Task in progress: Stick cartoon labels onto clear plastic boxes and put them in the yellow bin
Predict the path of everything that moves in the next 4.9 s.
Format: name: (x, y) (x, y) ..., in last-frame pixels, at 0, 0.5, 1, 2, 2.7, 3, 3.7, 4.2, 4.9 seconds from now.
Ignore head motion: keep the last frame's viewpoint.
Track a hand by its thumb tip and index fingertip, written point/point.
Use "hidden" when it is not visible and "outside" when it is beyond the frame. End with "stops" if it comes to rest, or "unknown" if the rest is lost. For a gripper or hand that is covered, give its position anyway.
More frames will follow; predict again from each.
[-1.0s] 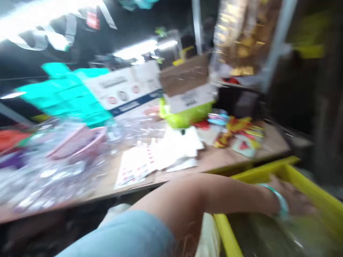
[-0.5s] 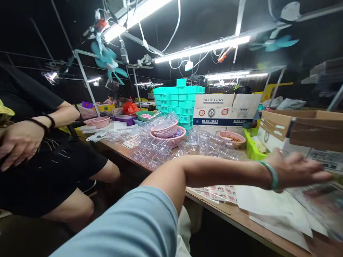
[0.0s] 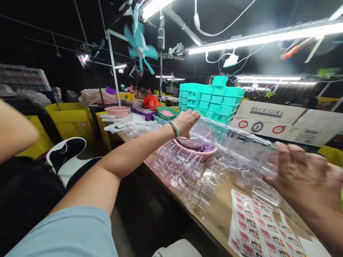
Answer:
long stack of clear plastic boxes: (233, 145) (166, 128) (159, 131) (184, 141) (184, 144) stops
cartoon label sheet: (265, 232) (265, 232) (265, 232) (265, 232) (265, 232) (265, 232) (265, 237) (291, 255) (262, 224)
left hand: (190, 137)/(199, 119) (143, 139)/(143, 127) (147, 147)/(142, 138) (164, 128)/(167, 124) (163, 124)/(165, 128) (164, 124)/(165, 128) (220, 206)/(226, 190) (275, 242)/(269, 242) (266, 230)/(260, 230)
right hand: (247, 161)/(258, 136) (176, 123)/(172, 113) (165, 120)/(163, 113) (207, 156)/(206, 142) (207, 156)/(209, 144) (212, 156)/(213, 146) outside/(275, 233) outside outside/(306, 253)

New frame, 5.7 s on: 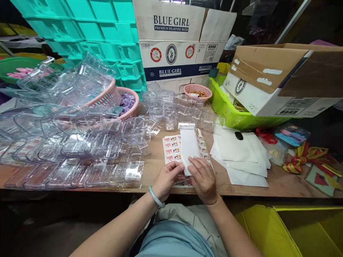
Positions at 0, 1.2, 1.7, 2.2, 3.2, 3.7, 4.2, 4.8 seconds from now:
cartoon label sheet: (190, 150) (180, 152) (179, 151) (178, 151) (178, 151) (182, 153) (177, 158) (177, 158)
small cartoon label: hidden hidden hidden hidden hidden hidden (222, 165) (213, 147)
left hand: (186, 165)/(184, 171) (192, 165)/(191, 157) (194, 165)/(195, 162) (192, 165)/(192, 162) (191, 164)/(191, 161) (194, 166)/(193, 165) (186, 175)/(198, 193) (192, 157)/(193, 154)
right hand: (194, 172)/(186, 167) (194, 172)/(193, 164) (200, 169)/(195, 165) (199, 165)/(196, 163) (193, 171)/(193, 165) (200, 165)/(199, 165) (218, 163)/(219, 159) (209, 147)/(207, 144)

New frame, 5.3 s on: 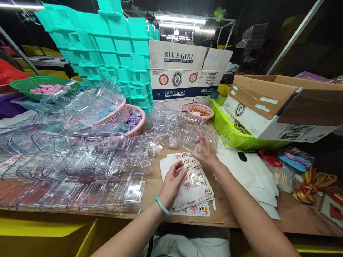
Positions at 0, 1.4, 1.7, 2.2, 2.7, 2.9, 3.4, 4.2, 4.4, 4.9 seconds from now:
clear plastic box: (190, 140) (189, 180) stops
left hand: (187, 168)/(183, 160) (182, 178)/(185, 171) (182, 178)/(186, 171) (182, 177)/(186, 171) (183, 178)/(186, 171) (187, 183)/(186, 171) (182, 179)/(185, 171) stops
right hand: (191, 151)/(197, 131) (198, 181)/(196, 176) (195, 182)/(194, 180) (194, 182)/(192, 181) (193, 182)/(191, 178) (193, 181)/(192, 183) (195, 192)/(193, 191) (194, 181)/(193, 184) (193, 180)/(193, 185) (193, 180)/(192, 182)

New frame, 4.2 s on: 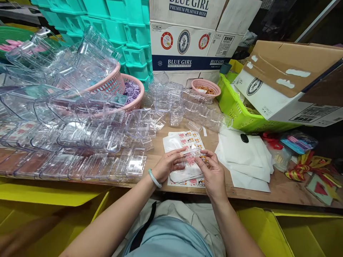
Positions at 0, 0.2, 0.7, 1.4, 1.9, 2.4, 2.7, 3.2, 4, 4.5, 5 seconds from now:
cartoon label sheet: (182, 156) (182, 156) (182, 156) (182, 156) (182, 156) (174, 154) (185, 148) (182, 154) (183, 162) stops
clear plastic box: (192, 157) (192, 157) (192, 158) (194, 160) (241, 153) (247, 155) stops
clear plastic box: hidden hidden hidden hidden hidden hidden hidden hidden hidden (199, 122) (190, 151)
small cartoon label: (192, 159) (192, 159) (192, 160) (192, 160) (216, 159) (242, 158) stops
left hand: (183, 154)/(187, 148) (183, 155)/(187, 149) (185, 156)/(188, 149) (191, 161)/(188, 150) (197, 181)/(195, 161) (176, 177)/(173, 175) (181, 168)/(188, 168) (186, 166)/(190, 163) (195, 170)/(201, 171) (190, 159)/(191, 156) (178, 137)/(188, 143)
right hand: (197, 158)/(196, 161) (197, 158)/(195, 162) (196, 157)/(195, 159) (203, 158)/(211, 151) (238, 162)/(250, 148) (182, 159)/(186, 162) (197, 157)/(202, 150) (190, 168)/(188, 162) (197, 177)/(195, 166) (203, 131)/(205, 122) (193, 166)/(186, 164)

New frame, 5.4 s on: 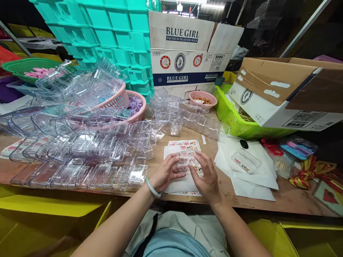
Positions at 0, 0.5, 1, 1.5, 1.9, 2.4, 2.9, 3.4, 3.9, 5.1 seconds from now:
clear plastic box: (188, 163) (187, 167) (186, 167) (187, 166) (241, 157) (265, 157) stops
small cartoon label: hidden (188, 167) (187, 167) (188, 167) (221, 163) (262, 158) stops
left hand: (180, 157)/(182, 155) (179, 163)/(183, 157) (179, 163)/(183, 157) (185, 166)/(183, 158) (185, 168)/(184, 154) (179, 160)/(172, 150) (184, 169)/(185, 167) (186, 171)/(188, 168) (187, 170)/(189, 166) (188, 171)/(190, 164)
right hand: (193, 166)/(195, 154) (192, 163)/(192, 166) (189, 163)/(190, 167) (194, 163)/(208, 151) (243, 160)/(248, 151) (207, 165)/(210, 155) (187, 178)/(190, 167) (195, 173)/(193, 169) (193, 175)/(193, 168) (196, 172)/(194, 169)

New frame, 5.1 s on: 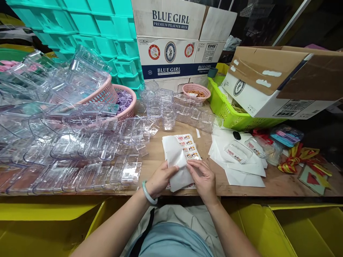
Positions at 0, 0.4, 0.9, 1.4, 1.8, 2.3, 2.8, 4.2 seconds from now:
clear plastic box: hidden hidden hidden hidden hidden hidden (215, 134) (183, 153)
short row of nested clear plastic boxes: (194, 114) (194, 114) (194, 114) (194, 114) (194, 114) (194, 114) (196, 121) (194, 121)
small cartoon label: hidden hidden (200, 160) (205, 158) (191, 155) (188, 152) hidden hidden
left hand: (181, 166)/(184, 158) (183, 166)/(184, 159) (180, 168)/(179, 157) (194, 177)/(195, 161) (193, 156)/(196, 157) (189, 153)/(191, 153) (200, 146)/(194, 140) (176, 151)/(185, 143)
right hand: (190, 167)/(188, 164) (189, 169)/(188, 164) (207, 158)/(205, 158) (213, 156)/(211, 154) (195, 165)/(193, 156) (216, 138)/(214, 138) (210, 137)/(219, 138) (195, 166)/(215, 148)

